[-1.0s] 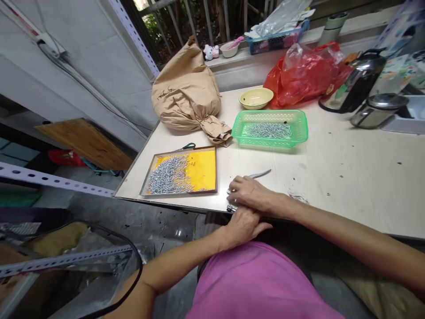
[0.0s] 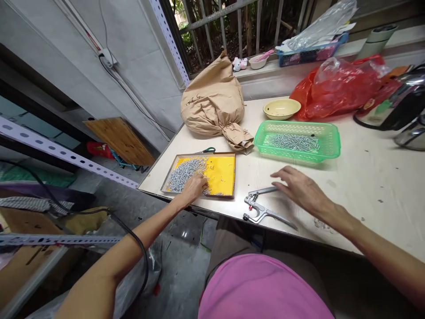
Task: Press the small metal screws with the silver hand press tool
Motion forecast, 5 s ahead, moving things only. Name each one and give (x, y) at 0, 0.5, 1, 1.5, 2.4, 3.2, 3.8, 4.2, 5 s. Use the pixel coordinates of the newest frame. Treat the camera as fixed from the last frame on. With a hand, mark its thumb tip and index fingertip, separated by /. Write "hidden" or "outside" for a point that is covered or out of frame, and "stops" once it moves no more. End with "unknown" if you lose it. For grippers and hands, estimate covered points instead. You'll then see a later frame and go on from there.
silver hand press tool: (262, 208) (264, 205) (266, 205) (266, 204) (270, 202) (273, 196) (261, 197) (269, 198) (266, 206)
left hand: (206, 185)/(207, 188) (247, 203)/(243, 205) (253, 209)/(247, 212) (255, 211)/(245, 212) (266, 214)/(269, 199) (275, 200)/(267, 195) (298, 228)/(301, 216) (291, 254)/(293, 247) (207, 177)/(208, 179)
right hand: (276, 182)/(272, 178) (279, 215)/(276, 214) (280, 214)/(278, 215) (276, 216)/(276, 197) (275, 212)/(270, 193) (278, 198)/(280, 199) (285, 179)/(285, 181) (255, 213)/(258, 215) (283, 165)/(280, 159)

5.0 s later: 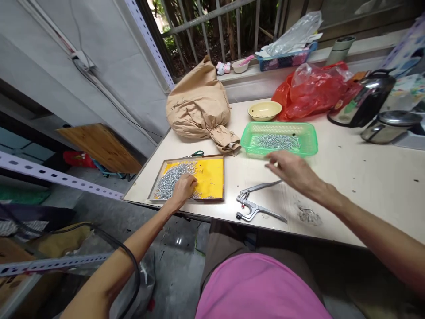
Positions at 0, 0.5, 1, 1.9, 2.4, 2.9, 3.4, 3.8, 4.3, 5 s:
silver hand press tool: (255, 206) (257, 203) (258, 203) (259, 203) (270, 201) (269, 199) (254, 201) (256, 198) (252, 209) (258, 205)
left hand: (197, 183)/(198, 184) (246, 206)/(242, 210) (250, 209)/(238, 215) (245, 209)/(236, 217) (266, 212)/(271, 191) (265, 203)/(263, 197) (283, 233)/(285, 215) (288, 249)/(286, 230) (197, 191)/(199, 192) (206, 190)/(206, 192)
right hand: (268, 166)/(265, 160) (269, 211)/(269, 211) (269, 209)/(267, 212) (270, 212)/(264, 191) (274, 215)/(272, 193) (272, 201)/(272, 200) (275, 183)/(275, 185) (243, 213)/(245, 213) (244, 179)/(242, 181) (270, 204)/(268, 205)

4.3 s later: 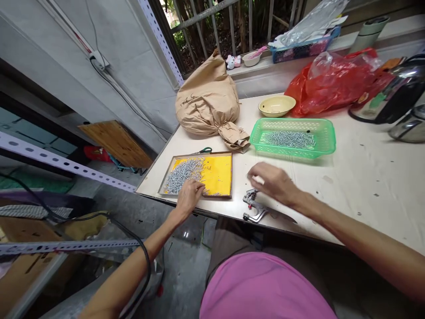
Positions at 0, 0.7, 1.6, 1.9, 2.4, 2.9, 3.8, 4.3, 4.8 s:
silver hand press tool: (259, 207) (265, 203) (266, 203) (266, 202) (266, 201) (273, 202) (273, 199) (260, 200) (261, 197)
left hand: (204, 187)/(206, 188) (212, 186)/(213, 188) (254, 209)/(244, 211) (254, 209)/(245, 211) (256, 209)/(245, 211) (266, 212)/(269, 196) (272, 207)/(268, 196) (291, 239)/(291, 218) (271, 256)/(276, 248)
right hand: (252, 176)/(249, 179) (278, 203)/(276, 204) (278, 211)/(278, 212) (276, 217)/(272, 185) (274, 212)/(274, 187) (276, 210)/(276, 197) (273, 206)/(277, 200) (280, 182)/(281, 183) (243, 210)/(246, 211)

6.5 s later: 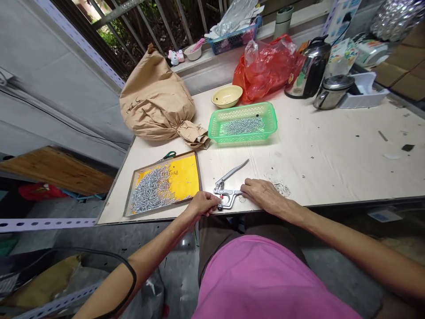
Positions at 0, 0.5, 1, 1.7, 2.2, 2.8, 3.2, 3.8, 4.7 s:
silver hand press tool: (231, 191) (232, 192) (233, 192) (232, 192) (233, 191) (241, 187) (240, 190) (229, 195) (226, 197)
left hand: (224, 200)/(218, 206) (225, 203)/(217, 209) (225, 204)/(218, 208) (227, 204)/(221, 208) (225, 203)/(221, 210) (241, 197)/(241, 178) (241, 195)/(238, 192) (262, 219)/(259, 203) (257, 224)/(256, 205)
right hand: (244, 193)/(246, 194) (246, 193)/(247, 196) (247, 194)/(247, 197) (246, 202)/(239, 172) (245, 197)/(245, 183) (247, 198)/(245, 181) (246, 193)/(247, 194) (247, 174)/(249, 175) (208, 171)/(203, 168)

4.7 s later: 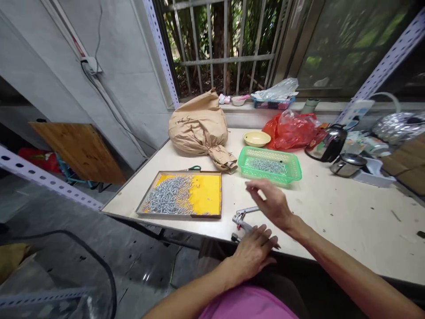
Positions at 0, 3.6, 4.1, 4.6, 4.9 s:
left hand: (277, 262)/(279, 241) (283, 264)/(276, 243) (199, 195)/(200, 196) (190, 195)/(189, 196) (190, 193)/(188, 196)

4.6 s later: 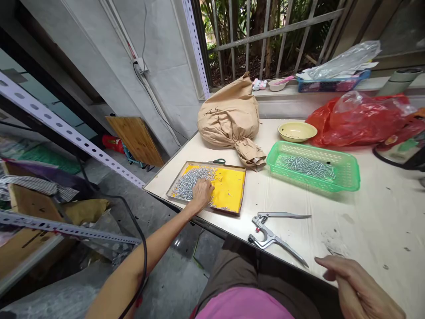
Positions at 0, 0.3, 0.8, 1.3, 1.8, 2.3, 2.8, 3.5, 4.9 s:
silver hand press tool: (272, 234) (272, 234) (271, 230) (275, 219) (276, 219) (276, 219) (276, 219) (276, 218) (285, 222)
left hand: (211, 187)/(211, 188) (211, 185)/(210, 188) (255, 214)/(251, 211) (275, 221)/(266, 223) (279, 224)/(266, 229) (278, 224)/(268, 230) (276, 224)/(268, 229) (277, 228)/(269, 234) (288, 236)/(292, 216)
right hand: (336, 275)/(321, 269) (339, 262)/(318, 254) (290, 241)/(288, 240) (302, 223)/(300, 226) (304, 228)/(300, 229) (305, 228)/(301, 230) (304, 228)/(299, 229) (305, 228)/(298, 229) (293, 234)/(294, 217)

